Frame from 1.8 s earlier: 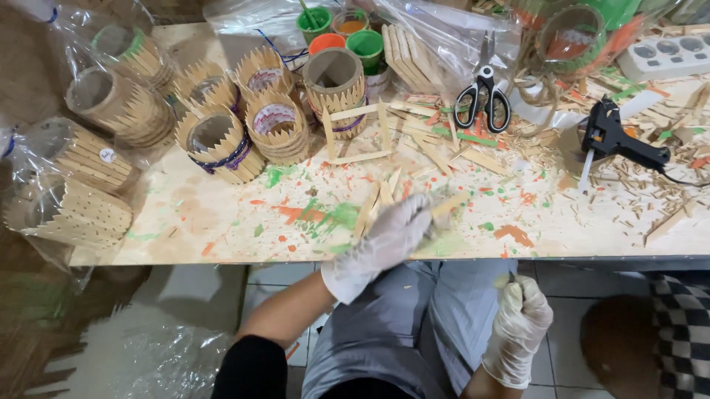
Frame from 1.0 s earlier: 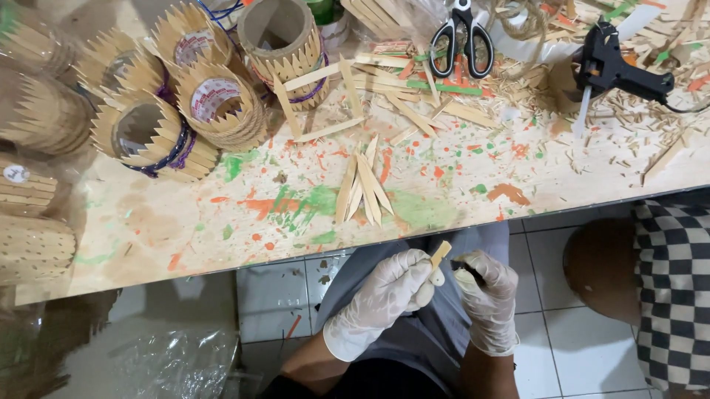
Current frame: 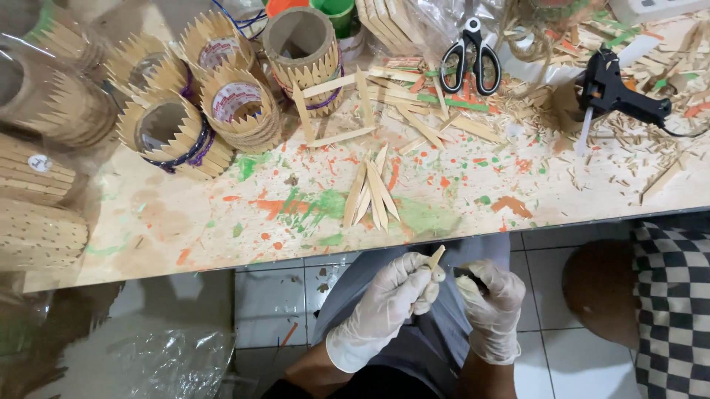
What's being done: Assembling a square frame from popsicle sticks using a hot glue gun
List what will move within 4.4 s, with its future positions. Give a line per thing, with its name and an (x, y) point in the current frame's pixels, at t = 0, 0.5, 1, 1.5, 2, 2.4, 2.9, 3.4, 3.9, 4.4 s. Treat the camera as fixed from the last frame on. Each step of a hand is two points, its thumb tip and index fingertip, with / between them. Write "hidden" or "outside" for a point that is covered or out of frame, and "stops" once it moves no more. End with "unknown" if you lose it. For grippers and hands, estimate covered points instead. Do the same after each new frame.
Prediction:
small black cutter knife: (473, 279) (471, 278) (483, 273) (445, 320) (473, 276) (469, 279) (476, 279) (467, 274) (484, 272) (530, 213)
wooden popsicle stick: (434, 260) (434, 267) (445, 270) (421, 251) (440, 261) (435, 265) (436, 266) (431, 261) (434, 258) (467, 309)
left hand: (428, 272)/(439, 280) (438, 303)/(446, 311) (438, 277)/(439, 285) (423, 253)/(437, 245) (432, 267)/(441, 286) (427, 273)/(433, 292) (429, 272)/(437, 286) (428, 277)/(433, 286) (425, 266)/(437, 269) (454, 307)/(464, 322)
right hand: (463, 274)/(473, 272) (468, 258)/(476, 257) (493, 279)/(469, 253) (440, 333)/(445, 295) (457, 271)/(470, 267) (456, 275)/(482, 268) (464, 273)/(472, 266) (456, 264)/(470, 271) (476, 265)/(476, 269) (522, 223)/(514, 243)

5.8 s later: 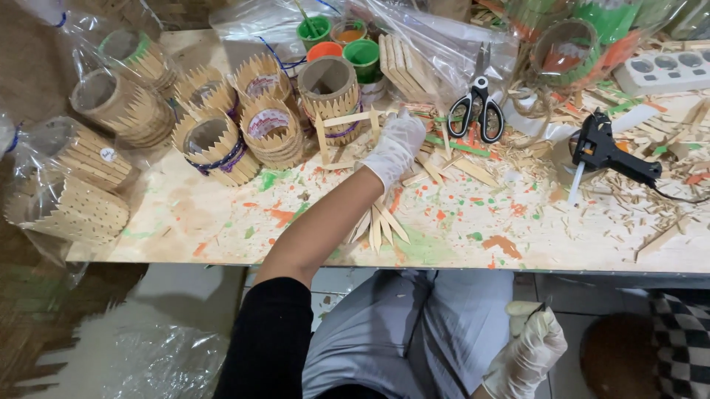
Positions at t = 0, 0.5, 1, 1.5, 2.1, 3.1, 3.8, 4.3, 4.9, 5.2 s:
small black cutter knife: (540, 309) (524, 299) (476, 308) (463, 316) (486, 316) (496, 318) (474, 321) (492, 311) (470, 325) (463, 322)
wooden popsicle stick: hidden (446, 140) (431, 275) (435, 291) (429, 302) (421, 306) (444, 314) (463, 316) (451, 317) (429, 294)
left hand: (408, 138)/(427, 123) (436, 146)/(432, 143) (426, 279)/(437, 290) (426, 295)/(432, 309) (421, 296)/(441, 311) (408, 306)/(405, 307) (440, 320)/(453, 311) (444, 352)/(461, 347) (440, 322)/(451, 323) (423, 298)/(432, 317)
right hand: (545, 310)/(515, 309) (526, 303)/(503, 301) (471, 306)/(467, 302) (450, 314)/(463, 305) (476, 305)/(475, 308) (491, 325)/(485, 318) (461, 316)/(473, 309) (492, 309)/(481, 280) (465, 327)/(462, 301) (459, 322)/(460, 313)

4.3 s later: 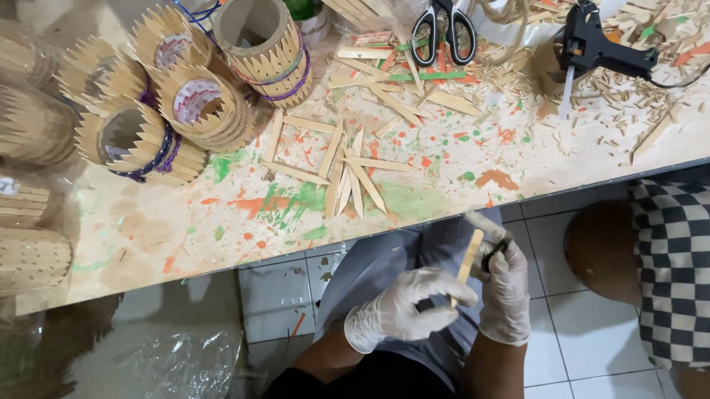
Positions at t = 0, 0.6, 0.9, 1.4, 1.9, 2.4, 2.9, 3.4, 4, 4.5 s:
small black cutter knife: (495, 253) (475, 273) (466, 268) (482, 249) (459, 267) (475, 258) (505, 195) (464, 255) (494, 236) (500, 231)
square popsicle stick frame: (303, 147) (303, 147) (303, 147) (303, 147) (303, 147) (303, 147) (303, 147) (303, 147) (295, 145) (308, 133)
wooden popsicle stick: (466, 266) (452, 265) (427, 251) (453, 294) (422, 249) (414, 261) (454, 291) (424, 245) hidden hidden
left hand: (454, 307)/(471, 300) (442, 273)/(452, 271) (421, 256)/(435, 274) (427, 286)/(442, 297) (416, 261)/(430, 272) (413, 254)/(435, 267) (438, 310)/(454, 309) (420, 255)/(423, 259) (314, 174)/(309, 144) (300, 142)/(308, 126)
right hand: (495, 253)/(477, 221) (470, 276)/(462, 250) (461, 269)/(460, 259) (465, 241)/(468, 257) (444, 261)/(450, 263) (465, 255)/(468, 257) (499, 210)/(491, 213) (459, 254)/(466, 246) (508, 242)/(473, 240) (505, 238)/(490, 232)

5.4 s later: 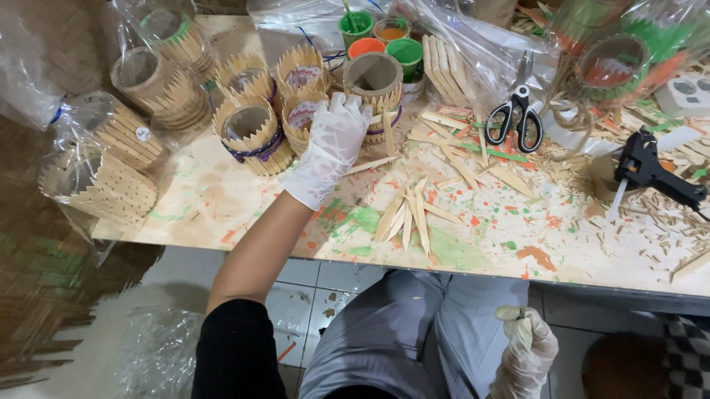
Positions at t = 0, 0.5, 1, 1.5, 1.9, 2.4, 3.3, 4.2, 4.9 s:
small black cutter knife: (521, 315) (527, 320) (527, 326) (514, 317) (508, 328) (492, 335) (517, 345) (542, 300) (515, 312)
wooden popsicle stick: hidden hidden hidden (443, 201) (460, 299) (464, 311) (452, 320) (462, 335) (470, 294)
left hand: (352, 116)/(361, 108) (424, 145)/(435, 141) (418, 137)/(424, 131) (428, 218)/(443, 193) (453, 311)/(463, 310) (456, 315)/(467, 330) (447, 312)/(464, 335) (461, 359)/(457, 361) (444, 290)/(451, 278)
right hand: (536, 322)/(505, 315) (542, 327)/(523, 322) (541, 331)/(517, 324) (516, 321)/(508, 319) (505, 334)/(511, 328) (478, 329)/(486, 336) (510, 327)/(510, 344) (540, 301)/(532, 308) (468, 352)/(477, 337)

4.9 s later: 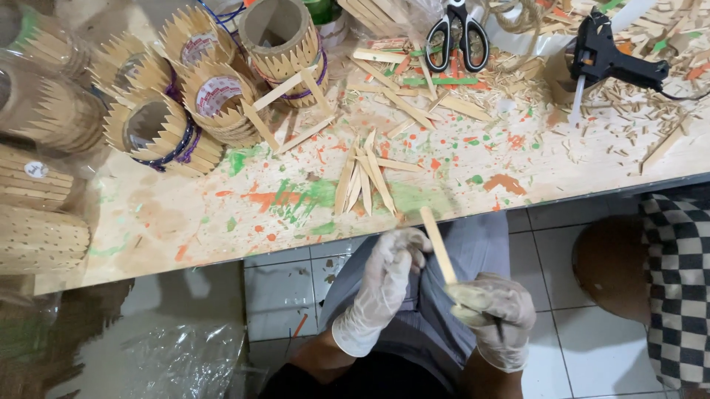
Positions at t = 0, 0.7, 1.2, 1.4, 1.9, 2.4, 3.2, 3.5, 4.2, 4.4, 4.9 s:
small black cutter knife: (491, 248) (462, 271) (485, 228) (483, 263) (458, 263) (510, 227) (516, 233) (539, 248) (502, 246) (494, 267) (477, 273)
wooden popsicle stick: (439, 248) (429, 253) (480, 340) (423, 265) (425, 250) (410, 223) hidden hidden hidden hidden hidden
wooden popsicle stick: hidden hidden hidden hidden hidden hidden hidden hidden (456, 173) (453, 232) (445, 255)
left hand: (408, 255)/(417, 237) (422, 260)/(428, 279) (444, 309)/(445, 306) (413, 256)/(443, 272) (429, 275)/(429, 289) (403, 235)/(410, 235) (382, 83)/(386, 75) (369, 75)/(376, 63) (445, 189)/(450, 172) (447, 241)/(456, 243) (439, 262)/(442, 282)
right hand: (449, 308)/(454, 291) (447, 269)/(449, 261) (501, 249)/(482, 244) (475, 258)/(470, 252) (449, 246)/(451, 249) (516, 231)/(499, 249) (525, 237)/(497, 243) (550, 244)/(518, 249) (504, 251)/(495, 248) (485, 262)/(486, 256) (462, 267)/(472, 263)

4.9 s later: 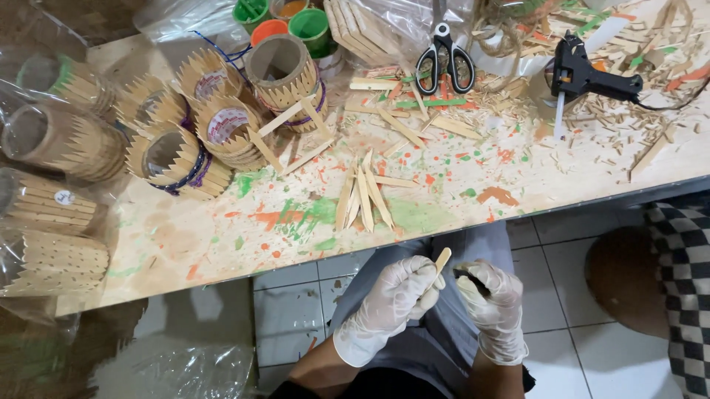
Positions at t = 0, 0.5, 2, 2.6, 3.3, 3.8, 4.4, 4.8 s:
small black cutter knife: (474, 282) (470, 283) (483, 263) (466, 332) (468, 278) (467, 279) (467, 278) (499, 226)
wooden popsicle stick: (439, 264) (435, 268) (439, 268) (415, 254) (434, 262) (435, 265) (431, 261) (491, 346)
left hand: (433, 270)/(437, 290) (443, 301)/(442, 314) (437, 276)/(445, 285) (420, 259)/(431, 246) (425, 268)/(432, 282) (427, 272)/(431, 288) (425, 270)/(433, 278) (462, 337)/(468, 333)
right hand: (460, 277)/(468, 272) (462, 267)/(471, 265) (484, 266)/(477, 250) (438, 315)/(432, 300) (455, 274)/(452, 264) (452, 274)/(454, 262) (453, 270)/(451, 262) (490, 236)/(485, 253)

